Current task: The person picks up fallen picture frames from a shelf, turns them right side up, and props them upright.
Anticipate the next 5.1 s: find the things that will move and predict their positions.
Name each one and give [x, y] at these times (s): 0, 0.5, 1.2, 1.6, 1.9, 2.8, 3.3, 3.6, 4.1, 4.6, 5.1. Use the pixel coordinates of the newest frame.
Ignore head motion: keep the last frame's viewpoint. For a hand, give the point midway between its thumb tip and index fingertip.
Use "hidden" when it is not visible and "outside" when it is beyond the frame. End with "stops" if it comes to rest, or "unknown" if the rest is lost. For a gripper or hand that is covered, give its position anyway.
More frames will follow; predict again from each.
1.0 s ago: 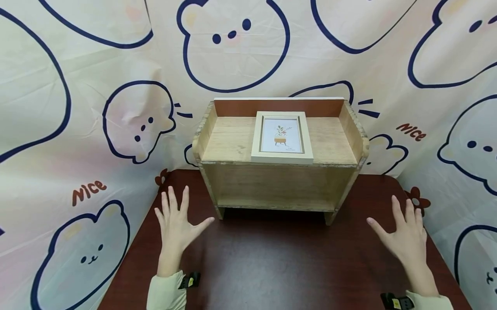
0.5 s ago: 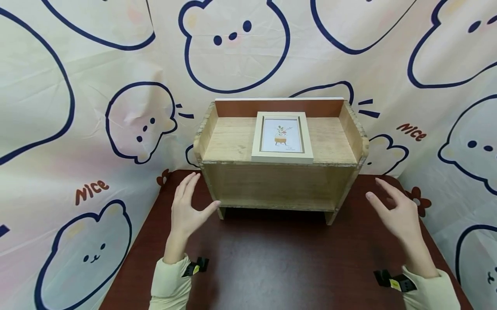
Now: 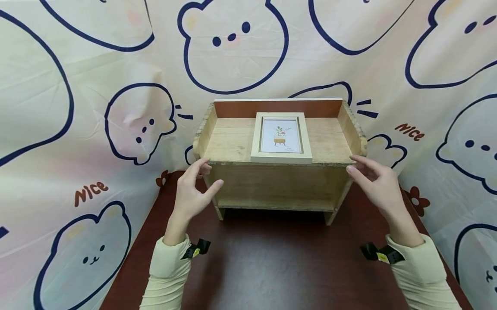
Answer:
cream picture frame with plant print: [281, 136] [281, 136] [281, 136] [281, 136] [281, 136] [281, 136] [280, 131] [280, 128] [281, 122] [281, 117] [282, 111]
left hand: [211, 170] [228, 147] [242, 128] [246, 128] [250, 131] [256, 139] [255, 130] [253, 125] [252, 119] stops
right hand: [344, 163] [322, 139] [305, 126] [301, 129] [299, 132] [296, 137] [297, 131] [298, 125] [299, 118] [300, 115] [301, 114]

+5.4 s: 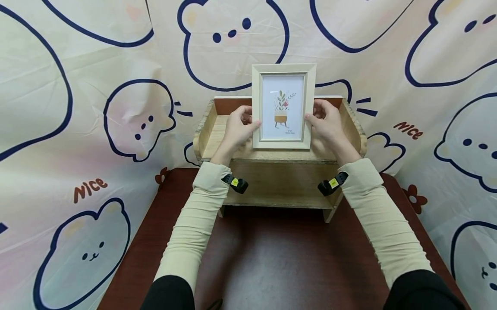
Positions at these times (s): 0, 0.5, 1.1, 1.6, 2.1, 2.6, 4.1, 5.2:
left hand: [253, 116] [253, 114] [254, 115] [252, 107] [251, 95] [251, 97] [255, 107] [267, 110]
right hand: [303, 109] [304, 106] [306, 107] [307, 102] [314, 70] [313, 66] [302, 58] [299, 57]

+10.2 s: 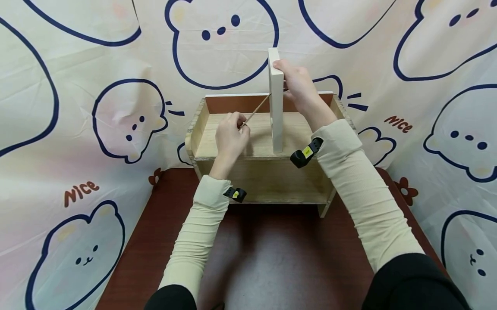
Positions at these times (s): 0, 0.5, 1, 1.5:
cream picture frame with plant print: [276, 102] [266, 103] [260, 105] [257, 105]
left hand: [240, 123] [235, 127] [232, 130] [230, 131]
right hand: [268, 67] [251, 71] [242, 75] [235, 76]

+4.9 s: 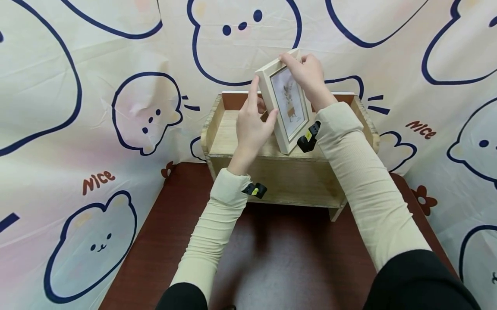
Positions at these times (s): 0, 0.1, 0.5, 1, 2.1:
left hand: [262, 93] [263, 96] [269, 110] [268, 114] [259, 109]
right hand: [284, 59] [285, 58] [299, 66] [298, 79] [309, 90]

